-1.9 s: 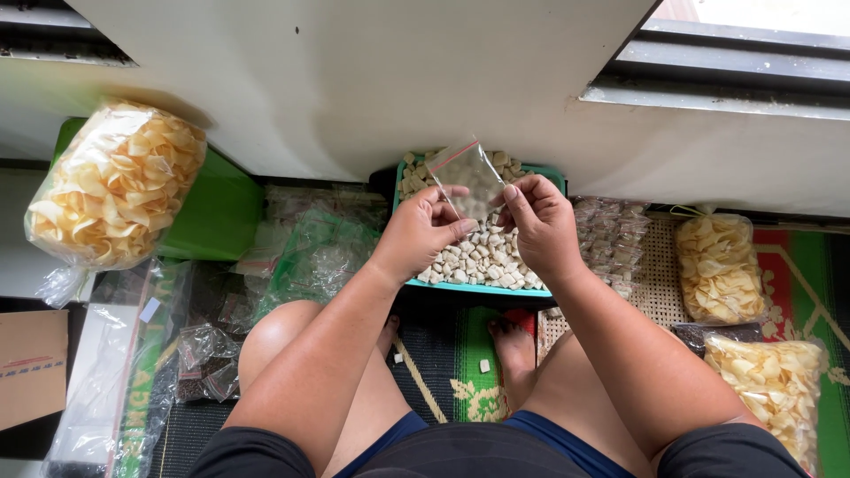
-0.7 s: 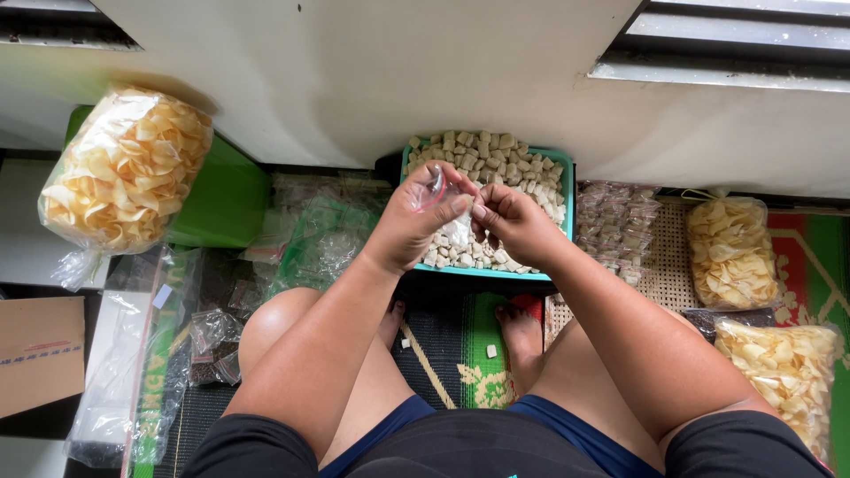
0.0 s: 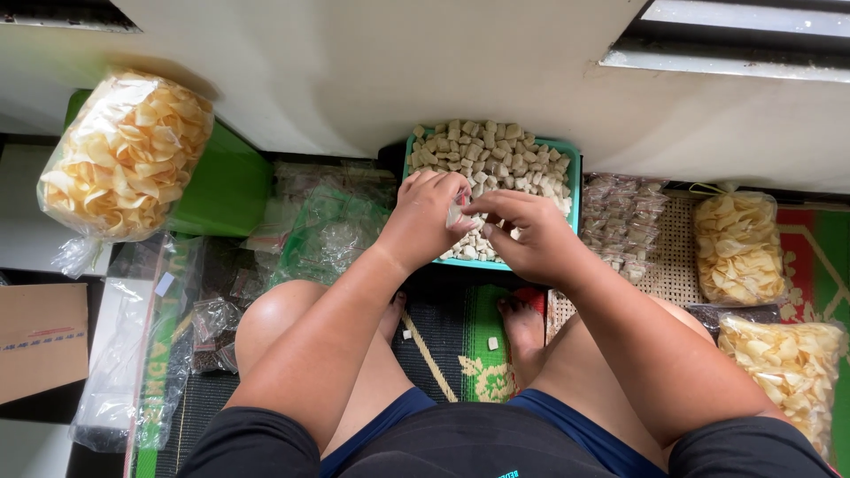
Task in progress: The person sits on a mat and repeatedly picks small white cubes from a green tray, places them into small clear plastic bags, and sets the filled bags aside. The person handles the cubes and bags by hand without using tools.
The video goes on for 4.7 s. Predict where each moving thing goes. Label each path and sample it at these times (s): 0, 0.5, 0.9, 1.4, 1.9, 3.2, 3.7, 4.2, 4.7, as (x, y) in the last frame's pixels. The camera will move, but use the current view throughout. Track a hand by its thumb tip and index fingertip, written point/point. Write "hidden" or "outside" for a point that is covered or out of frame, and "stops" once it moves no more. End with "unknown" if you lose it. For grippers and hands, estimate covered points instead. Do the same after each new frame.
small clear zip bag: (458, 212) (455, 225) (440, 197) (388, 163) (371, 169) (421, 193) (437, 209) stops
small white cube: hidden hidden hidden hidden hidden (441, 193) (434, 214) hidden hidden
left hand: (470, 226)/(463, 199) (476, 238)/(466, 218) (456, 207)/(452, 198) (417, 161)/(402, 152) (403, 172)/(385, 161) (433, 203)/(421, 185) (459, 228)/(445, 195) (445, 227)/(440, 206) (446, 226)/(434, 206)
right hand: (486, 223)/(464, 207) (495, 247)/(468, 233) (502, 206)/(484, 190) (457, 235)/(452, 226) (418, 235)/(430, 222) (447, 194)/(452, 182) (450, 205)/(455, 196) (435, 221)/(439, 216) (428, 230)/(421, 232)

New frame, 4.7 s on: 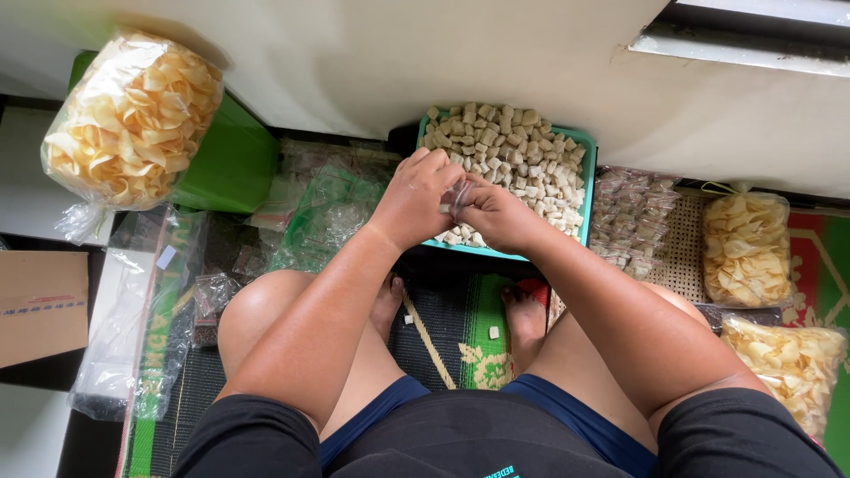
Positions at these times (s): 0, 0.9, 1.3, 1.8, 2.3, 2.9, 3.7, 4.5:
small clear zip bag: (456, 198) (443, 182) (440, 179) (439, 162) (481, 173) (513, 172) (503, 174) (502, 176)
small white cube: hidden hidden hidden (473, 141) (489, 165) (515, 163) (493, 164) (486, 159)
left hand: (464, 209)/(453, 189) (450, 203)/(450, 167) (457, 201)/(450, 157) (450, 173)/(444, 140) (486, 189)/(485, 152) (498, 178)/(494, 160) (497, 167)/(488, 149) (483, 161)/(476, 152)
right hand: (447, 213)/(439, 214) (494, 136)/(490, 123) (485, 146)/(490, 136) (482, 142)/(486, 127) (500, 169)/(510, 152) (525, 168)/(534, 152) (510, 173)/(516, 163) (502, 183)/(505, 175)

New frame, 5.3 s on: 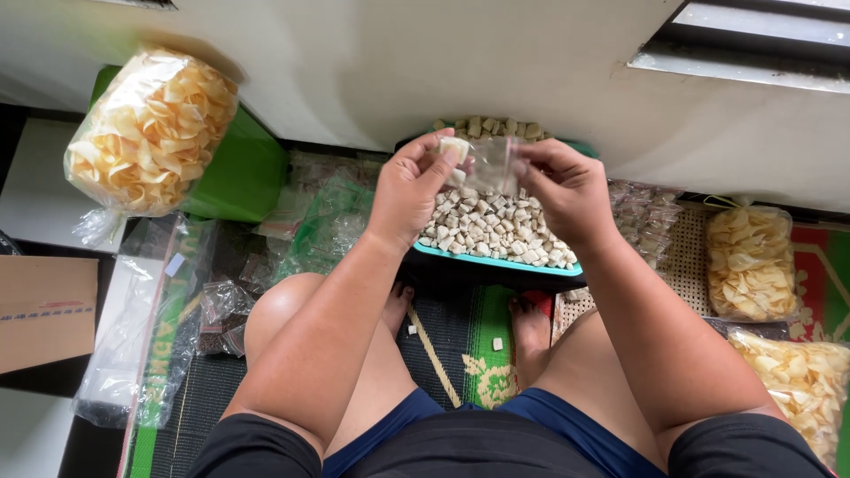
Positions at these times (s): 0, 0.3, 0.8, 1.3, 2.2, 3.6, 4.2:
small clear zip bag: (481, 163) (424, 137) (424, 135) (425, 137) (485, 165) (498, 182) (502, 183)
small white cube: (456, 177) (407, 158) (403, 155) (405, 156) (464, 180) hidden hidden
small white cube: (454, 149) (396, 128) (395, 124) (398, 126) (461, 152) (485, 174) (490, 174)
small white cube: hidden hidden hidden (488, 139) (504, 168) (498, 196) (503, 193)
left hand: (456, 148)/(454, 132) (397, 131)/(401, 129) (394, 127)/(398, 127) (397, 129)/(399, 128) (465, 153)/(465, 151) (483, 190)/(482, 166) (483, 189)/(481, 178)
right hand: (509, 164)/(511, 147) (523, 153)/(515, 146) (494, 171)/(493, 159) (491, 153)/(497, 132) (507, 173)/(514, 161) (514, 196)/(520, 195) (512, 197)/(515, 187)

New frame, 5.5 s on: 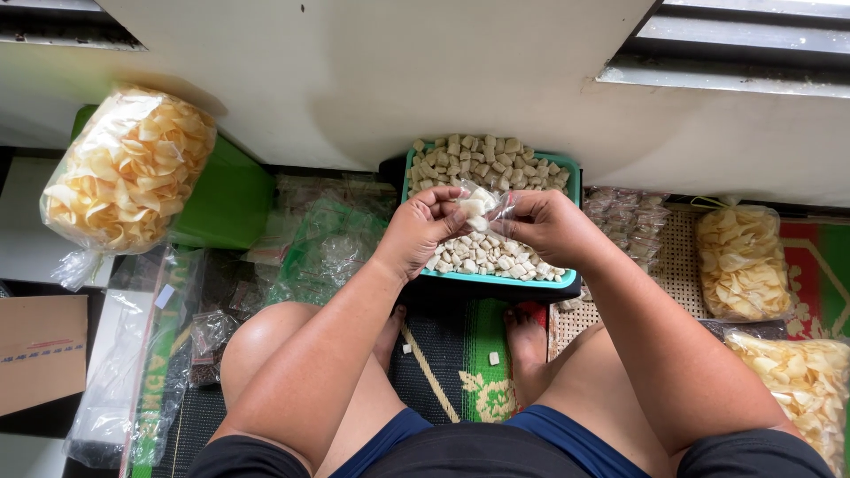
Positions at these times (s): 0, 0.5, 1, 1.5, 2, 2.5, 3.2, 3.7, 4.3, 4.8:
small clear zip bag: (483, 208) (484, 208) (479, 220) (460, 250) (434, 223) (401, 195) (399, 203) (446, 227) (432, 201) (436, 195)
small white cube: hidden hidden hidden hidden hidden (455, 192) (447, 175) hidden hidden hidden
left hand: (468, 211)/(464, 192) (458, 201)/(467, 206) (496, 260)/(475, 195) (477, 267)/(469, 245) (465, 227)/(450, 221) (432, 196)/(410, 189) (427, 206)/(409, 196) (463, 228)/(452, 227) (461, 203)/(444, 198) (469, 195)/(452, 190)
right hand: (489, 226)/(485, 224) (504, 216)/(505, 222) (489, 231)/(491, 234) (460, 260)/(469, 266) (478, 189)/(474, 206) (456, 199)/(458, 189) (449, 179)/(450, 178) (445, 232)/(447, 223) (520, 176)/(519, 169) (514, 201)/(529, 199)

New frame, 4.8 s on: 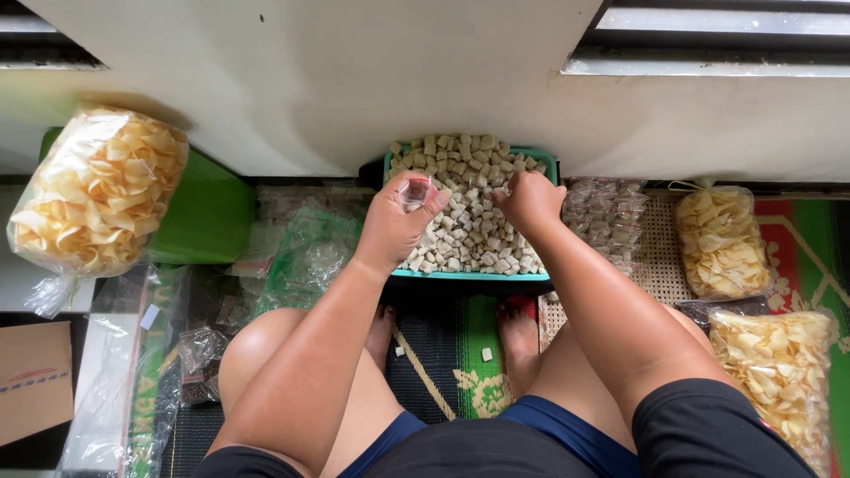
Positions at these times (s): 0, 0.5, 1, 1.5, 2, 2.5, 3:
small clear zip bag: (416, 194) (423, 203) (446, 208) (461, 228) (447, 235) (419, 211) (400, 188)
left hand: (448, 192)/(431, 189) (455, 203)/(439, 197) (479, 224)/(458, 206) (476, 245)/(466, 222) (464, 251)/(457, 235) (444, 220)/(432, 204) (427, 197)/(414, 178)
right hand: (496, 196)/(511, 192) (500, 189)/(502, 187) (491, 177)/(489, 171) (469, 228)/(465, 218) (456, 231)/(447, 229) (502, 194)/(496, 189) (473, 215)/(477, 209)

